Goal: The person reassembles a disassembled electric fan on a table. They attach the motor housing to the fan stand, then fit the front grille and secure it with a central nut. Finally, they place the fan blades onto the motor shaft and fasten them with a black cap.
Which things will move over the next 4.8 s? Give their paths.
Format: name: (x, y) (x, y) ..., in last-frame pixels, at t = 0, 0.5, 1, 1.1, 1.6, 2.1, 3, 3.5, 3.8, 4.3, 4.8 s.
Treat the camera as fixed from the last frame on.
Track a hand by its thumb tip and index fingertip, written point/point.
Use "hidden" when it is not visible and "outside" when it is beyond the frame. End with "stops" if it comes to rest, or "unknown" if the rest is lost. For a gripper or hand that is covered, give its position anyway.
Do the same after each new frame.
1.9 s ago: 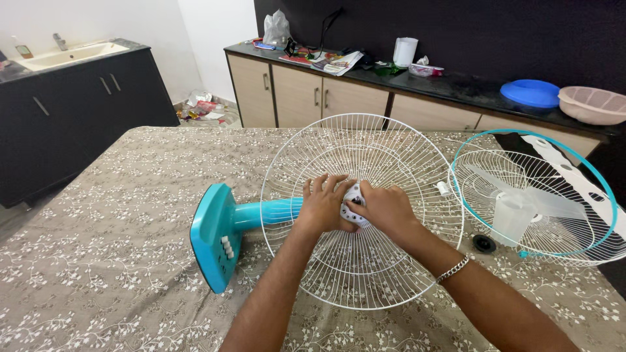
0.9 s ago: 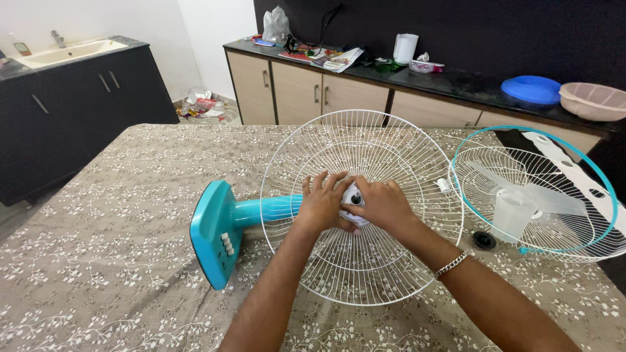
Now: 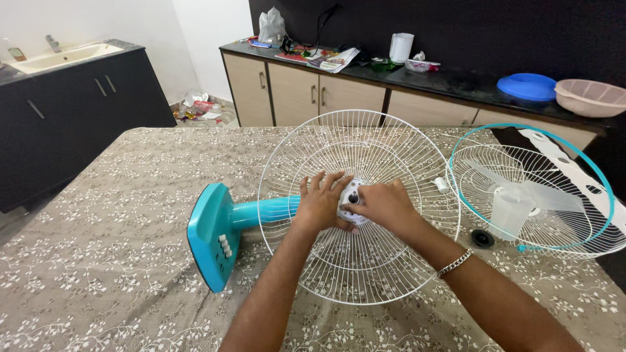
right hand: (347, 211)/(364, 204) (365, 212)/(357, 186) (343, 210)/(361, 204) (352, 213)/(363, 198) (359, 213)/(357, 184) (343, 210)/(364, 193) (368, 207)/(352, 189) (366, 209)/(349, 184) (364, 212)/(354, 183) (350, 212)/(363, 188) (349, 207)/(364, 188)

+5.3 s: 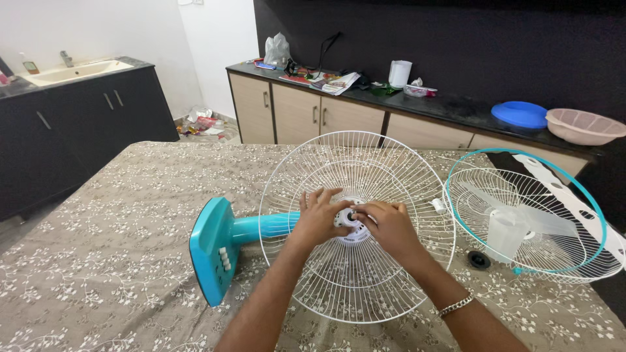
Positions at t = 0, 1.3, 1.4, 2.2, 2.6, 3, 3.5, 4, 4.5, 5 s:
left hand: (353, 235)/(353, 206) (339, 238)/(355, 219) (342, 238)/(357, 213) (363, 226)/(348, 206) (368, 230)/(350, 207) (360, 234)/(353, 212) (355, 238)/(357, 217) (347, 239)/(360, 220) (278, 200)/(257, 183) (257, 222)/(260, 220)
right hand: (355, 220)/(356, 208) (357, 228)/(355, 225) (357, 227)/(354, 224) (357, 217)/(353, 212) (357, 220)/(353, 214) (356, 220)/(353, 217) (358, 222)/(356, 220) (357, 224)/(355, 220) (354, 232)/(351, 228) (377, 232)/(380, 216)

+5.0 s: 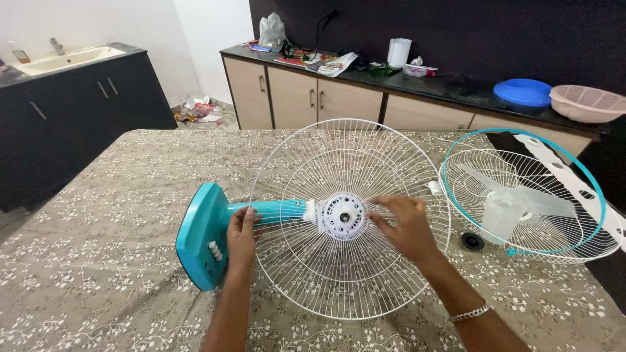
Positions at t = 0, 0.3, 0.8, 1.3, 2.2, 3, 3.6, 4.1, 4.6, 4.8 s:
white wire fan grille: (348, 218) (347, 219) (342, 214) (338, 205) stops
left hand: (249, 213)/(252, 211) (251, 223)/(259, 216) (246, 221)/(254, 213) (245, 222)/(252, 212) (351, 221)/(338, 192) (352, 232)/(345, 206) (352, 229)/(346, 208) (352, 228)/(343, 205) (348, 226)/(344, 205) (340, 222)/(338, 205)
right hand: (369, 219)/(372, 202) (432, 212)/(456, 196) (429, 216)/(421, 211) (426, 198)/(418, 194) (425, 221)/(415, 218) (422, 228)/(413, 222) (423, 226)/(404, 228) (442, 218)/(427, 223) (496, 216)/(534, 221) (503, 215)/(526, 221)

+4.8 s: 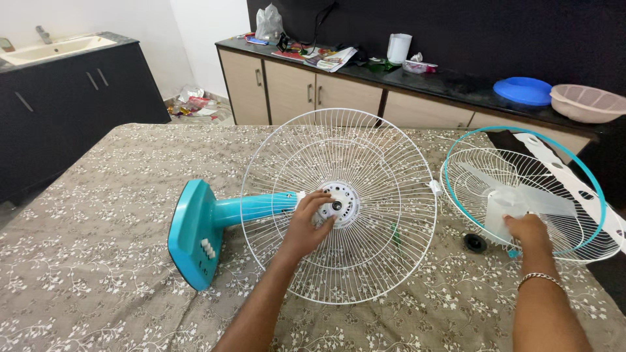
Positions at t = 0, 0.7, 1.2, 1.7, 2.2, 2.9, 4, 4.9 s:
translucent three-blade fan propeller: (511, 200) (363, 201) (331, 212) (334, 212) (332, 209) (332, 213) stops
black round cap: (474, 242) (474, 242) (474, 242) (474, 242) (466, 230) (456, 213) (336, 208) (336, 208)
left hand: (334, 219)/(333, 202) (274, 181)/(286, 176) (324, 204)/(324, 196) (329, 197)/(329, 190) (326, 196)/(317, 191) (318, 199)/(314, 189) (341, 219)/(341, 202) (346, 221)/(338, 199)
right hand: (499, 213)/(521, 220) (420, 213)/(413, 204) (378, 221)/(379, 209) (380, 218)/(387, 205) (451, 215)/(461, 215) (469, 208)/(471, 203) (357, 213)/(375, 190) (362, 241)/(370, 242)

